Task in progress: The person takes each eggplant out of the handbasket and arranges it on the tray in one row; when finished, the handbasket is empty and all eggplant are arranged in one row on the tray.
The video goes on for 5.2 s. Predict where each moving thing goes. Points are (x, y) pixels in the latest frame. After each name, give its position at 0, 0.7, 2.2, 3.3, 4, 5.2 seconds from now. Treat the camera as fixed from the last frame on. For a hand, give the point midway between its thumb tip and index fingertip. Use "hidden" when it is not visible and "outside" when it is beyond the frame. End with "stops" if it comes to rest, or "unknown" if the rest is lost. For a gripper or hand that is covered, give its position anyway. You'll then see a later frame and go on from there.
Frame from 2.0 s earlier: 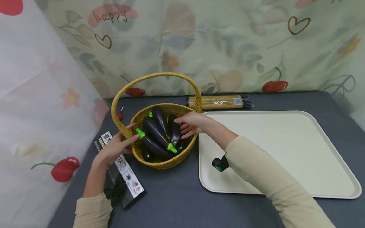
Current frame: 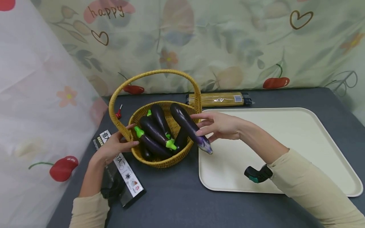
slender eggplant with pale purple stem: (190, 128) (223, 146) (206, 141) stops
right hand: (193, 124) (223, 141) (210, 133) (189, 114) (176, 111) (173, 125)

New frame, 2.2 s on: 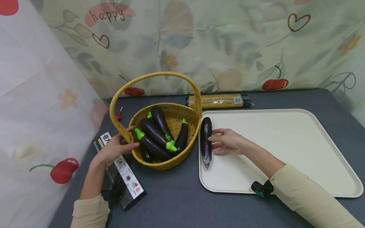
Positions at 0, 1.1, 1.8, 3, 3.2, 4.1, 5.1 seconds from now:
short eggplant with green stem: (182, 136) (182, 136) (182, 136) (177, 136) (176, 136) (179, 125) (217, 139)
right hand: (210, 134) (189, 115) (176, 112) (173, 127) (173, 127) (175, 112) (209, 123)

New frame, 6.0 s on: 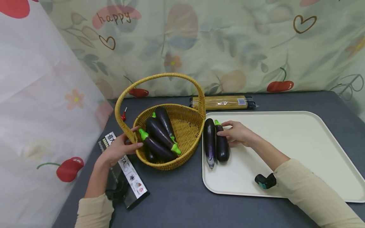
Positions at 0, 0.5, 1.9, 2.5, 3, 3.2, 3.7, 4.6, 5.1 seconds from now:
long eggplant with green stem: (165, 122) (165, 122) (165, 122) (165, 122) (165, 122) (164, 122) (164, 121) (175, 112) (186, 117)
right hand: (218, 128) (219, 128) (202, 117) (178, 118) (169, 120) (167, 122) (168, 123) (178, 111) (191, 116)

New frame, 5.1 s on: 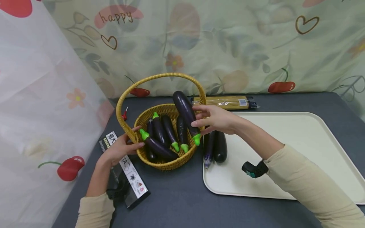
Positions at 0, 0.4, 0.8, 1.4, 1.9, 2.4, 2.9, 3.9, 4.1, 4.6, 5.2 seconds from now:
long eggplant with green stem: (187, 117) (202, 129) (222, 140) (233, 139) (231, 140) stops
right hand: (192, 116) (206, 127) (224, 138) (235, 136) (231, 137) (231, 134) (230, 134) (225, 118) (212, 122) (179, 133) (163, 146)

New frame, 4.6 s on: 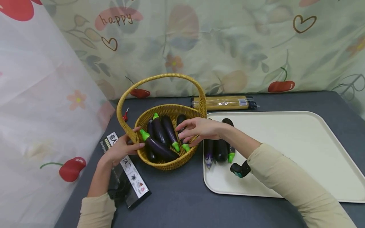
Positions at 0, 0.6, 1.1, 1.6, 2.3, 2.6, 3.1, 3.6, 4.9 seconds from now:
plump eggplant with green stem: (158, 146) (157, 147) (156, 145) (161, 132) (198, 132) (216, 137) (241, 135) (244, 138) (245, 140)
right hand: (179, 132) (164, 146) (163, 148) (166, 131) (201, 132) (218, 137) (242, 135) (244, 136) (242, 133)

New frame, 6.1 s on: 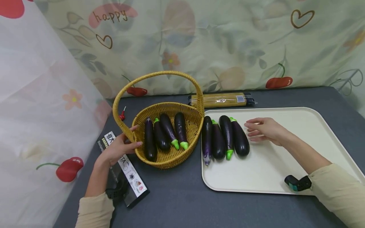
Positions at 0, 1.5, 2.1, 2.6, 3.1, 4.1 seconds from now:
dark eggplant with green stem: (181, 130) (181, 130) (181, 130) (177, 132) (172, 134) (177, 126)
right hand: (243, 123) (184, 114) (182, 113) (176, 120) (171, 124) (178, 111)

